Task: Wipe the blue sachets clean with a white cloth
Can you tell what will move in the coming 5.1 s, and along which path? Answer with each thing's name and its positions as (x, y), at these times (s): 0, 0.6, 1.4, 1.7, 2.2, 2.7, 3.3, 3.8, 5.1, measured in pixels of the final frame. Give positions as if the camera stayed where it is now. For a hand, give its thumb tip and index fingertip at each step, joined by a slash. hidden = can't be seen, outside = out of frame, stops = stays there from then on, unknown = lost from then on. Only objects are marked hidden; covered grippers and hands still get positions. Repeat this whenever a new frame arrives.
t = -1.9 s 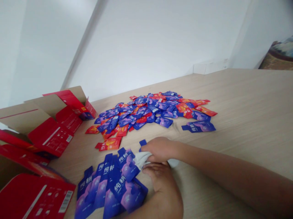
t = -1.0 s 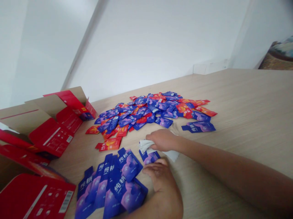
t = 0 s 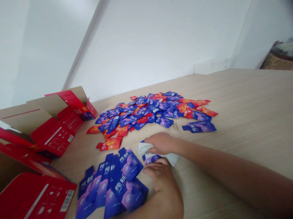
white cloth: (146, 148) (145, 147) (143, 155) (143, 151) (142, 156) (142, 157) (144, 151) (143, 153) (146, 143)
left hand: (160, 168)/(157, 161) (160, 167)/(158, 162) (160, 168)/(156, 162) (160, 167)/(156, 162) (160, 167)/(157, 162) (161, 167)/(159, 162) (156, 168)/(152, 163) stops
right hand: (149, 153)/(147, 146) (149, 151)/(147, 144) (148, 158)/(145, 150) (148, 156)/(145, 148) (147, 159)/(144, 152) (147, 159)/(144, 151) (148, 155)/(145, 148) (148, 156)/(145, 149) (150, 147)/(149, 141)

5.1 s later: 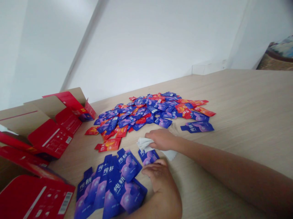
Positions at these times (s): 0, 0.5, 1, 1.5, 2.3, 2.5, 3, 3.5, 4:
white cloth: (146, 144) (146, 146) (146, 147) (144, 152) (142, 149) (141, 160) (141, 155) (143, 145) (145, 146)
right hand: (150, 147)/(148, 141) (151, 148)/(148, 142) (151, 149)/(147, 143) (148, 155)/(146, 147) (148, 152)/(145, 145) (146, 161)/(144, 154) (147, 157)/(144, 150) (148, 149)/(146, 143) (150, 148)/(147, 142)

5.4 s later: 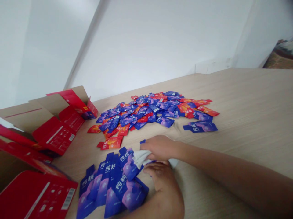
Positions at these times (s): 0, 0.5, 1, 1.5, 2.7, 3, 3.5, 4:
white cloth: (142, 157) (142, 153) (147, 142) (147, 143) (144, 154) (148, 140) (147, 145) (146, 149)
right hand: (147, 158)/(145, 150) (148, 155)/(145, 148) (151, 146)/(149, 140) (151, 146)/(150, 140) (148, 157)/(146, 149) (151, 143)/(150, 138) (151, 147)/(149, 140) (150, 154)/(147, 146)

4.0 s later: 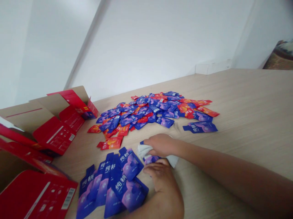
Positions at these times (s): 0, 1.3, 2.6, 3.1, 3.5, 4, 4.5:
white cloth: (146, 150) (145, 146) (145, 146) (143, 155) (143, 144) (147, 145) (144, 154)
right hand: (150, 154)/(147, 146) (150, 150)/(148, 143) (151, 149)/(148, 142) (149, 157)/(146, 149) (150, 148)/(147, 141) (152, 148)/(149, 141) (149, 156)/(146, 148)

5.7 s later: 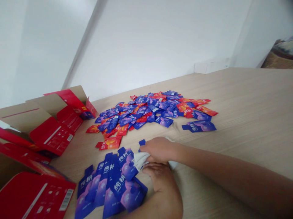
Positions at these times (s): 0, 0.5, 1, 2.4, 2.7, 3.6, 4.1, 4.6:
white cloth: (142, 159) (142, 145) (148, 141) (144, 145) (144, 151) (143, 144) (146, 144) (143, 155)
right hand: (146, 161)/(144, 153) (148, 149)/(145, 142) (151, 144)/(150, 137) (150, 147)/(147, 140) (149, 155)/(146, 147) (149, 147)/(147, 140) (150, 147)/(148, 140) (148, 157)/(145, 149)

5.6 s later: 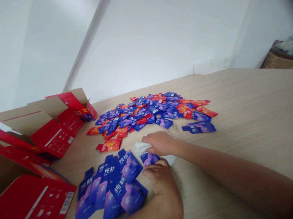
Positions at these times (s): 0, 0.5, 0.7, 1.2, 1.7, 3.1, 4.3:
white cloth: (143, 148) (146, 143) (141, 159) (143, 146) (146, 144) (143, 158) (143, 159)
right hand: (148, 152)/(145, 145) (150, 147)/(149, 140) (147, 161)/(144, 152) (149, 151)/(147, 143) (151, 148)/(149, 141) (148, 160)/(145, 152) (148, 160)/(145, 152)

